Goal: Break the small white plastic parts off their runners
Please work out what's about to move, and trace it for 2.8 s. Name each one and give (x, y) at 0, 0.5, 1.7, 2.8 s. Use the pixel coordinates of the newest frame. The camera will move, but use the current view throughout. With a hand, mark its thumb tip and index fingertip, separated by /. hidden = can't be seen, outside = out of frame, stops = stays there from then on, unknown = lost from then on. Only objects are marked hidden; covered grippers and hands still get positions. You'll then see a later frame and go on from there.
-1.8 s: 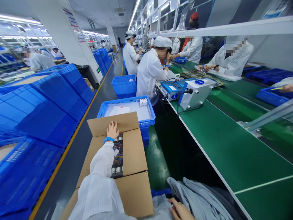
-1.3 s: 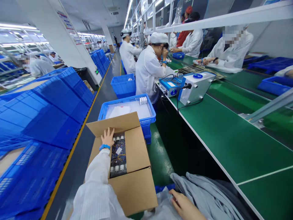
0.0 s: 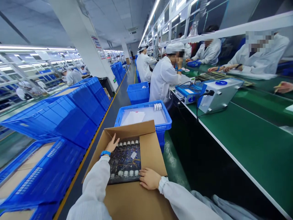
brown cardboard box: (128, 165) (135, 167) (140, 166) (145, 168)
left hand: (118, 139)/(116, 135) (120, 149)/(115, 143) unknown
right hand: (140, 185)/(141, 182) (161, 165)/(162, 168) (168, 164)/(169, 168) (178, 162)/(179, 167)

